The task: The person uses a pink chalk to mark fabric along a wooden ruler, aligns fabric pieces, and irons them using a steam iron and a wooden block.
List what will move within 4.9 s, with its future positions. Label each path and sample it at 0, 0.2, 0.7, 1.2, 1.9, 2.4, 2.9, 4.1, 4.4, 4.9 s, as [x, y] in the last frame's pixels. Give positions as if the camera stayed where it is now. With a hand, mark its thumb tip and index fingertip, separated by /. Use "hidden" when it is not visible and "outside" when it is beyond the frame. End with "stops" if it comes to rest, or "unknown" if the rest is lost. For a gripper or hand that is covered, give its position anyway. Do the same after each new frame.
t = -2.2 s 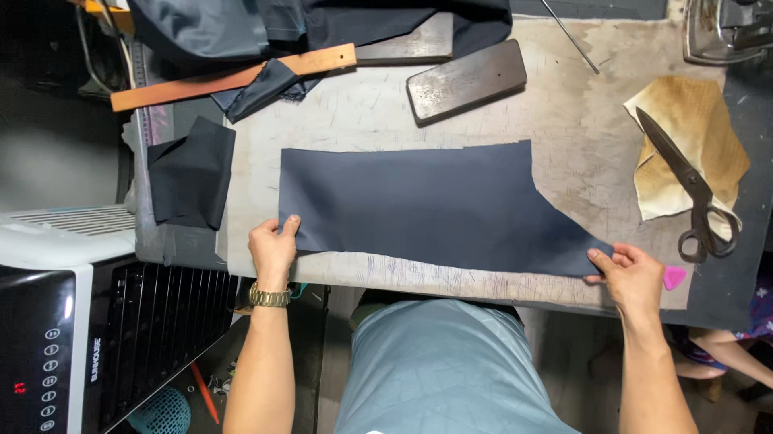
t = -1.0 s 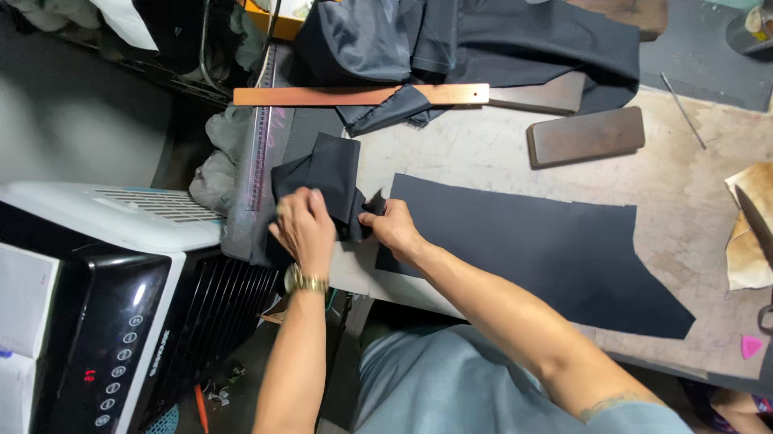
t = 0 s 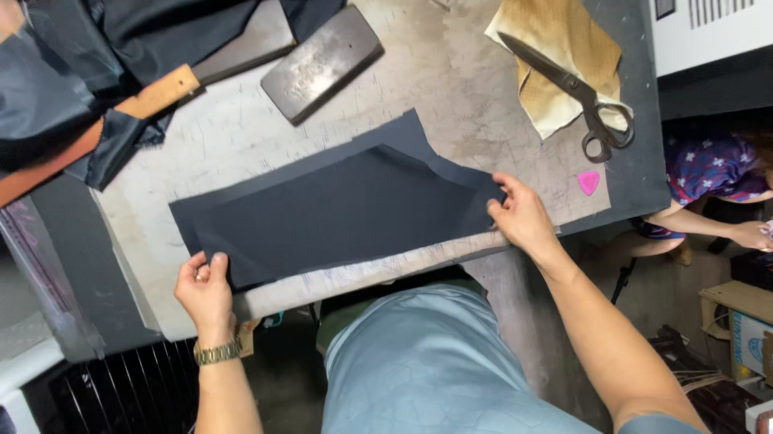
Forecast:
small plain black fabric piece: [344, 211] [341, 216] [324, 217] [330, 211] [120, 268] [89, 247] stops
dark fabric piece with chalk outline: hidden hidden hidden hidden outside outside [88, 15] [330, 250] [347, 229] [275, 233]
large dark cloth: [187, 27] [187, 27] [187, 27] [187, 27] [187, 27] outside outside [270, 5] stops
left hand: [217, 258]/[205, 257] [205, 262]/[195, 261] [207, 258]/[200, 258] [300, 234]/[291, 238] [73, 280]/[63, 287] [105, 207]/[101, 192] [87, 27]/[59, 17] [271, 266]/[266, 238] [351, 213]/[349, 194] [156, 234]/[173, 217]
right hand: [489, 207]/[494, 178] [485, 203]/[497, 174] [456, 215]/[458, 189] [352, 240]/[354, 209] [155, 86]/[160, 84] outside outside [384, 163]/[381, 171] [363, 121]/[334, 149] [431, 192]/[413, 186]

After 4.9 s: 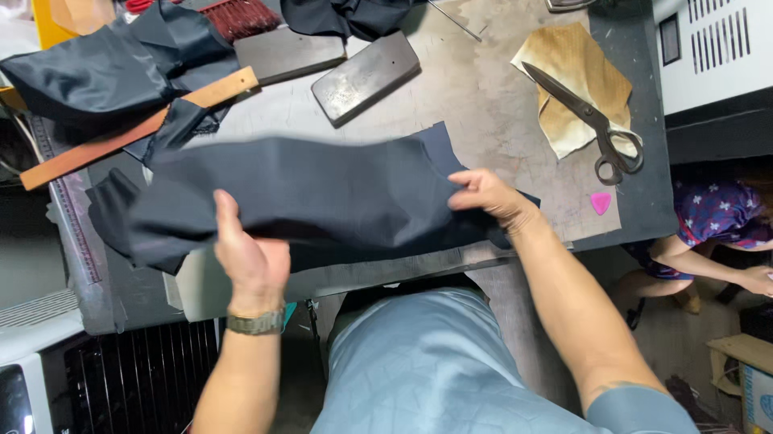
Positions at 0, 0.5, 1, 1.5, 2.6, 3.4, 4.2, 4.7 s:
dark fabric piece with chalk outline: [326, 199] [366, 208] [360, 207] [362, 206] [372, 213] stops
left hand: [219, 193]/[232, 184] [252, 246]/[242, 248] [246, 240]/[239, 244] [245, 231]/[234, 241] [242, 230]/[234, 241] [226, 223]/[222, 222] [271, 237]/[276, 225] [271, 213]/[275, 205]
right hand: [458, 193]/[440, 188] [486, 213]/[488, 192] [506, 210]/[515, 191] [519, 207]/[531, 193] [526, 210]/[537, 196] [534, 204]/[549, 189] [514, 214]/[521, 202] [595, 201]/[602, 198]

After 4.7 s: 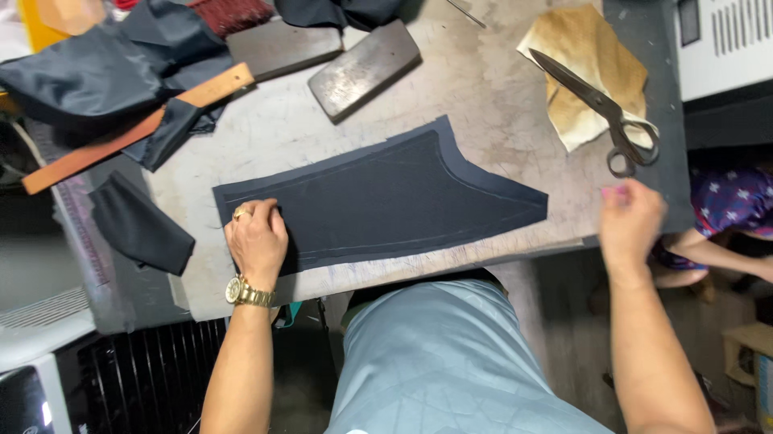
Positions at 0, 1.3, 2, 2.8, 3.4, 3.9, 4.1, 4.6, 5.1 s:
dark fabric piece with chalk outline: [368, 205] [384, 185] stops
wooden ruler: [141, 130] [247, 220] [336, 211] [344, 188] stops
pink tailor's chalk: [620, 190] [401, 186] [453, 89] [435, 105] [434, 109] [446, 107] [439, 106] [434, 109] [428, 114]
left hand: [269, 211]/[273, 202] [326, 223]/[328, 224] [341, 192]/[332, 205] [350, 175]/[344, 190] stops
right hand: [605, 192]/[612, 189] [406, 196]/[399, 186] [452, 101]/[450, 95] [439, 112]/[435, 110] [439, 114]/[431, 116] [447, 117]/[446, 116] [443, 115]/[433, 111] [438, 116]/[427, 111] [430, 118]/[419, 118]

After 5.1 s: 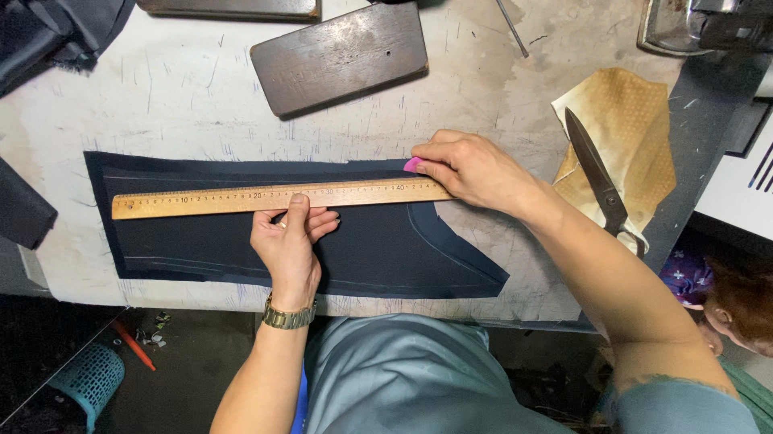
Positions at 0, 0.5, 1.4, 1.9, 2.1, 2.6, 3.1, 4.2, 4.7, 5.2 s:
wooden ruler: [290, 197] [288, 197] [286, 197] [283, 197] [282, 197] [282, 198] [268, 197] [254, 196] [255, 196] [229, 196]
pink tailor's chalk: [413, 165] [417, 170] [418, 171] [409, 169] [402, 170] [370, 172] [368, 172] [365, 173] [314, 174] [309, 173]
left hand: [300, 195]/[288, 205] [299, 194]/[288, 205] [299, 193]/[289, 205] [299, 193]/[290, 205] [299, 194]/[289, 205] [298, 194]/[290, 205] [288, 192]/[279, 202] [275, 192]/[264, 203] [275, 191]/[266, 202] [251, 191]/[243, 199]
right hand: [415, 167]/[402, 157] [418, 170]/[405, 163] [421, 171]/[409, 164] [410, 172]/[399, 165] [403, 173]/[393, 165] [373, 174]/[364, 169] [372, 174]/[362, 167] [370, 175]/[359, 168] [322, 178]/[313, 169] [314, 178]/[308, 167]

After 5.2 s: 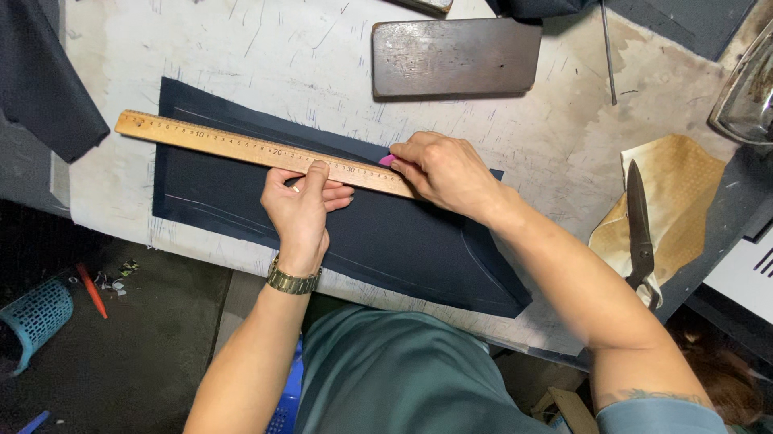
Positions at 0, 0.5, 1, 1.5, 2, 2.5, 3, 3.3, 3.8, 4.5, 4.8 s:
wooden ruler: [302, 163] [288, 158] [286, 157] [284, 155] [249, 144] [252, 145] [255, 147] [260, 148] [288, 172] [278, 156] [278, 155]
pink tailor's chalk: [388, 160] [388, 160] [364, 153] [318, 141] [319, 141] [319, 141] [295, 134] [285, 131] [301, 135] stops
left hand: [323, 163]/[308, 169] [310, 159]/[295, 165] [309, 159]/[295, 166] [308, 157]/[297, 162] [279, 148]/[268, 153] [279, 150]/[269, 155] [279, 147]/[271, 153] [280, 150]/[275, 155] [272, 171]/[285, 176] [220, 142]/[217, 146] [220, 141]/[217, 145]
right hand: [394, 166]/[386, 154] [394, 166]/[386, 155] [370, 158]/[361, 147] [327, 146]/[318, 135] [326, 148]/[319, 136] [326, 147]/[319, 137] [304, 140]/[294, 129] [294, 136]/[286, 126] [305, 146]/[307, 137] [304, 136]/[302, 126] [306, 139]/[303, 128]

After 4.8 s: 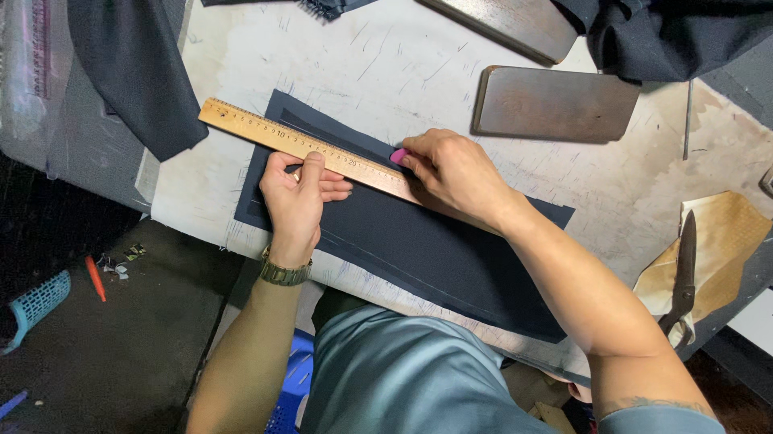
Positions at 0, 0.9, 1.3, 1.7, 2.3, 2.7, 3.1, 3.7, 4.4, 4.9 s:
wooden ruler: [370, 174] [372, 173] [372, 172] [372, 174] [358, 169] [354, 166] [353, 166] [351, 167] [294, 198] [330, 155]
pink tailor's chalk: [399, 156] [398, 158] [397, 159] [376, 152] [359, 146] [359, 146] [358, 145] [326, 130] [412, 129] [630, 353]
left hand: [316, 155]/[308, 157] [318, 154]/[310, 158] [317, 154]/[310, 159] [318, 154]/[311, 160] [311, 151]/[305, 153] [306, 149]/[300, 151] [304, 148]/[298, 151] [305, 146]/[299, 151] [227, 180]/[243, 177] [328, 154]/[331, 157]
right hand: [404, 162]/[398, 151] [401, 165]/[392, 153] [402, 167]/[392, 157] [379, 161]/[371, 149] [368, 153]/[360, 141] [367, 153]/[361, 142] [366, 152]/[360, 142] [335, 137]/[327, 128] [419, 132]/[416, 135] [632, 352]/[621, 349]

